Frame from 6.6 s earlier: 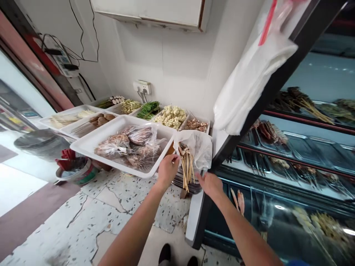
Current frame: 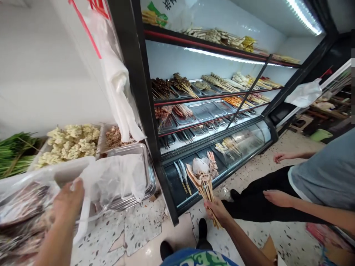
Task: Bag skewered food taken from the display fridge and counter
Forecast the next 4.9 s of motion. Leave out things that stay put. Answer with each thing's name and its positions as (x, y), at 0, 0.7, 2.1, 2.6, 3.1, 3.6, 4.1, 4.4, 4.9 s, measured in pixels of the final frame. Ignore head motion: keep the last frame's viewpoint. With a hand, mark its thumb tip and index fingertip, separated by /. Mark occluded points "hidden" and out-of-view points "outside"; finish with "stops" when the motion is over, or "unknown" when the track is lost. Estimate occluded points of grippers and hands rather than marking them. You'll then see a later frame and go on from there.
bunch of squid skewers: hidden (208, 169) (199, 169) (198, 170) (198, 170) (197, 169) (197, 166) (194, 167) (177, 177)
translucent white plastic bag: (111, 181) (73, 202) stops
left hand: (75, 182)/(69, 185) (215, 177)/(214, 178) (202, 173)/(204, 176) (201, 176)/(205, 180) (200, 179)/(202, 182) (200, 176)/(202, 178) (202, 175)/(202, 174) (203, 180)/(202, 179) (181, 190)/(180, 190)

